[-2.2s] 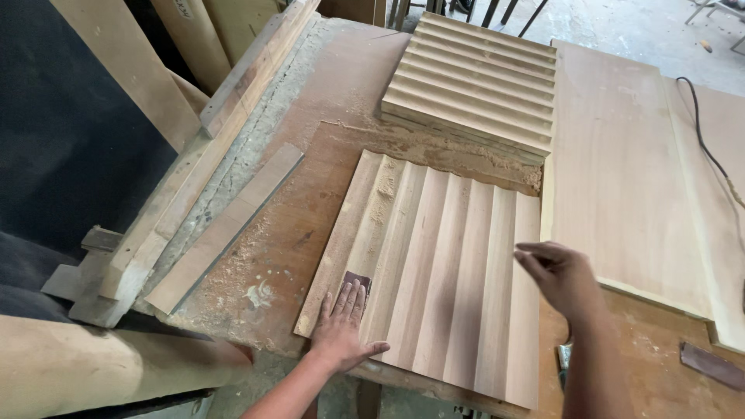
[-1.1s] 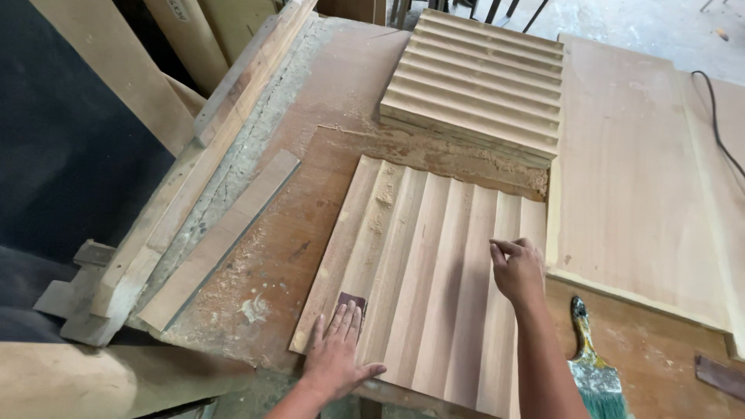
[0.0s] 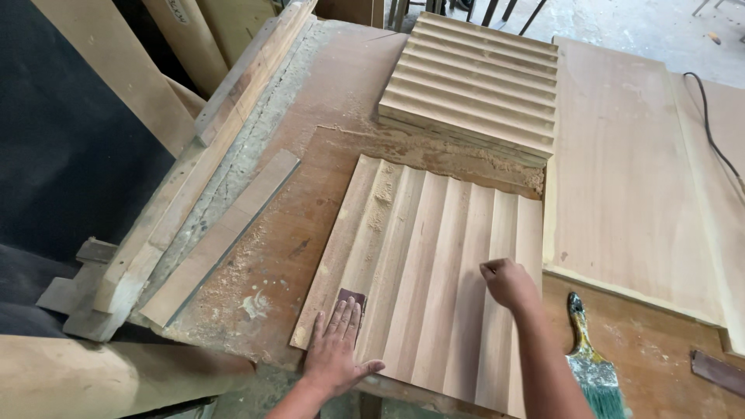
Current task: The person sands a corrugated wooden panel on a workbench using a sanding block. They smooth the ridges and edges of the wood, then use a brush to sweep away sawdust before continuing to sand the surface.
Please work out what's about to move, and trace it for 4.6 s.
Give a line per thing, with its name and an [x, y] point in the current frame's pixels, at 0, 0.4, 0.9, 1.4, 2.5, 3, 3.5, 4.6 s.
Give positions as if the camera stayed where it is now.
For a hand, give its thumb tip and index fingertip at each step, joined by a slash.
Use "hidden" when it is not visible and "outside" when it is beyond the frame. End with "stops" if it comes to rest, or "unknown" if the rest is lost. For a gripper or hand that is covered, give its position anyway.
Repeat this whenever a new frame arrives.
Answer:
maroon curved sanding block: [349, 307] [348, 307] [349, 307] [347, 307] [349, 309] [348, 308] [360, 273] [359, 281]
left hand: [386, 364]/[357, 304] [386, 367]/[357, 304] [385, 365]/[357, 305] [386, 366]/[356, 306] [388, 361]/[357, 305] [385, 362]/[356, 305] [399, 357]/[365, 292] [399, 348]/[369, 280]
right hand: [482, 267]/[481, 273] [447, 272]/[472, 249] [448, 270]/[473, 249] [459, 269]/[483, 245] [454, 280]/[477, 260] [454, 280]/[477, 260] [453, 308]/[475, 289] [452, 284]/[477, 263]

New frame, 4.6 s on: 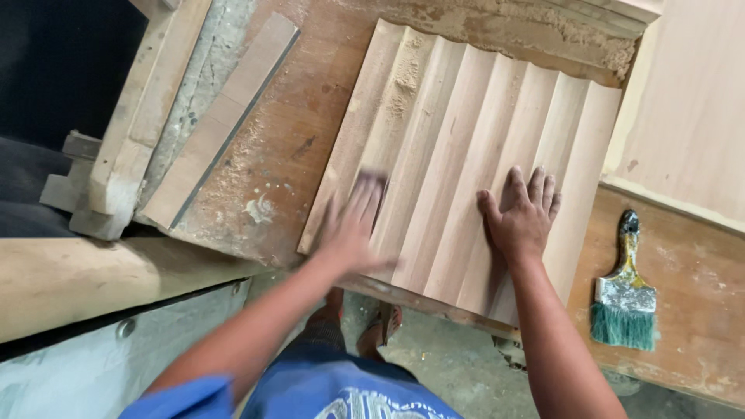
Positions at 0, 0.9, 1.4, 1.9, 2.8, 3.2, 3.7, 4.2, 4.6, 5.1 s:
maroon curved sanding block: [368, 190] [363, 205] [355, 234] [362, 210] [359, 209] [355, 228] [368, 193] [382, 148] [376, 169] [387, 133]
left hand: [409, 265]/[380, 188] [393, 281]/[373, 204] [387, 315]/[364, 233] [392, 285]/[373, 207] [391, 277]/[369, 202] [390, 306]/[364, 226] [408, 262]/[379, 185] [427, 215]/[393, 138] [416, 234]/[385, 157] [435, 193]/[398, 126]

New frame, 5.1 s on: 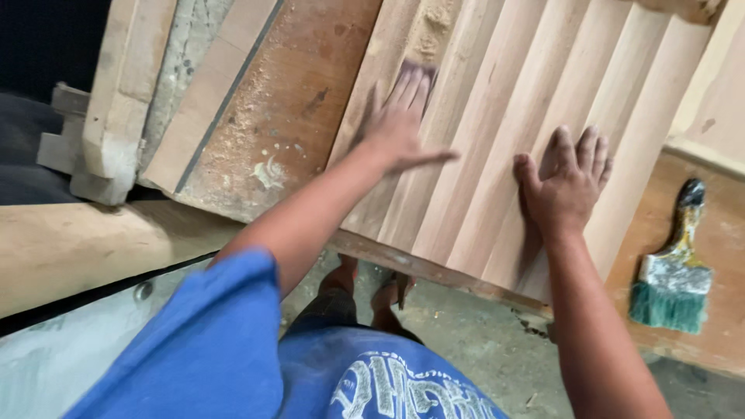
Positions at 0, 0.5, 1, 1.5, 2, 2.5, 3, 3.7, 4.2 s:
maroon curved sanding block: [413, 85] [410, 91] [398, 127] [438, 30] [483, 158] [405, 186] [363, 181] [386, 111] [381, 124]
left hand: [468, 157]/[426, 75] [463, 170]/[420, 86] [437, 207]/[404, 115] [454, 72]/[446, 63] [349, 211]/[385, 187] [378, 58]/[370, 3] [384, 67]/[370, 17] [371, 86]/[388, 41] [369, 80]/[385, 38]
right hand: [522, 159]/[562, 129] [522, 157]/[561, 129] [523, 158]/[561, 128] [524, 153]/[565, 126] [486, 162]/[497, 142] [405, 202]/[417, 174] [292, 189]/[360, 167] [313, 124]/[382, 93] [309, 144]/[377, 112]

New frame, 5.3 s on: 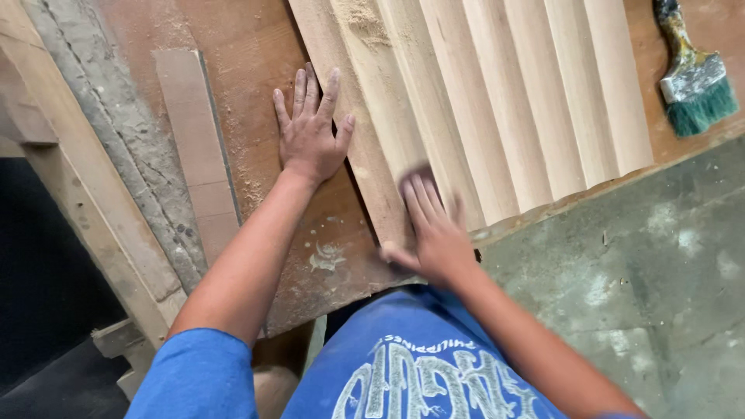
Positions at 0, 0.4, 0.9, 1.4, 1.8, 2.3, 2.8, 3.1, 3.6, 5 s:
maroon curved sanding block: [420, 192] [425, 211] [414, 174] [398, 136] [420, 204] [416, 195] [411, 175] [416, 189] [412, 195] [405, 172]
left hand: [353, 118]/[337, 72] [355, 120]/[338, 75] [355, 120]/[339, 74] [356, 122]/[337, 75] [356, 147]/[326, 104] stops
right hand: [378, 252]/[406, 182] [385, 276]/[410, 206] [374, 230]/[398, 162] [364, 185]/[384, 127] [393, 266]/[405, 196] [382, 264]/[403, 193] [383, 239]/[396, 165] [387, 268]/[403, 188] [382, 259]/[402, 191] [377, 238]/[393, 168]

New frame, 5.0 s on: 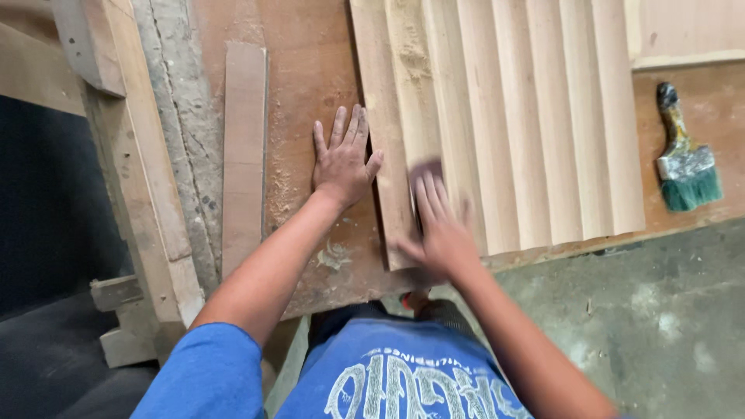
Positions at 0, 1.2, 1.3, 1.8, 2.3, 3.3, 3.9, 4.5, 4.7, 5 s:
maroon curved sanding block: [427, 186] [421, 114] [418, 100] [419, 104] [420, 116] [407, 44] [704, 134] [742, 94] outside outside
green-bristled paintbrush: [682, 151] [682, 151] [682, 151] [682, 151] [682, 151] [682, 151] [682, 151] [690, 105] [495, 225] [416, 25]
left hand: [382, 155]/[365, 114] [383, 158]/[367, 115] [382, 156]/[367, 112] [382, 154]/[368, 113] [382, 154]/[367, 112] [383, 148]/[366, 109] [393, 244]/[360, 215] [395, 236]/[370, 213] [380, 240]/[359, 219] [393, 247]/[369, 224]
right hand: [390, 242]/[417, 181] [379, 159]/[407, 103] [373, 153]/[406, 98] [375, 156]/[408, 100] [378, 164]/[409, 107] [392, 74]/[400, 54] [728, 156]/[744, 136] [691, 104]/[721, 79] [490, 258]/[470, 226] [411, 29]/[449, 18]

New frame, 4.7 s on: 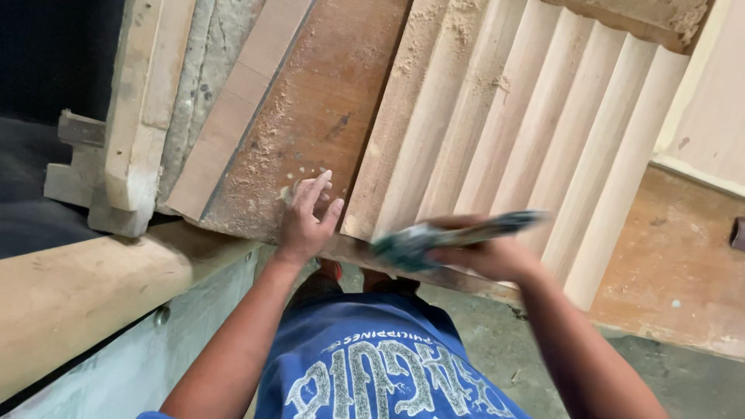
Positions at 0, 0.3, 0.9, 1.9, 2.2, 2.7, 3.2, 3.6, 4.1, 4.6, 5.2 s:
green-bristled paintbrush: [448, 239] [465, 20] outside [479, 120] [419, 292] [384, 301] [384, 262] [638, 301] [683, 308] stops
corrugated wooden panel: [514, 137] [514, 137] [514, 137] [514, 137] [514, 137] [514, 137] [514, 137] [514, 137] [514, 137] [507, 160] [500, 146]
left hand: [339, 203]/[330, 174] [348, 215]/[336, 183] [359, 217]/[346, 176] [362, 206]/[354, 181] [359, 206]/[352, 185] [342, 235]/[349, 205] [350, 231]/[360, 200] [403, 284]/[397, 233] [362, 232]/[344, 198] [356, 247]/[349, 226] [372, 262]/[347, 240]
right hand: [428, 264]/[426, 229] [460, 24]/[499, 31] [466, 49]/[482, 22] [473, 130]/[476, 103] [414, 314]/[404, 287] [369, 325]/[371, 291] [393, 282]/[385, 255] [639, 291]/[639, 293] [700, 305]/[699, 299] outside [577, 255]/[603, 265]

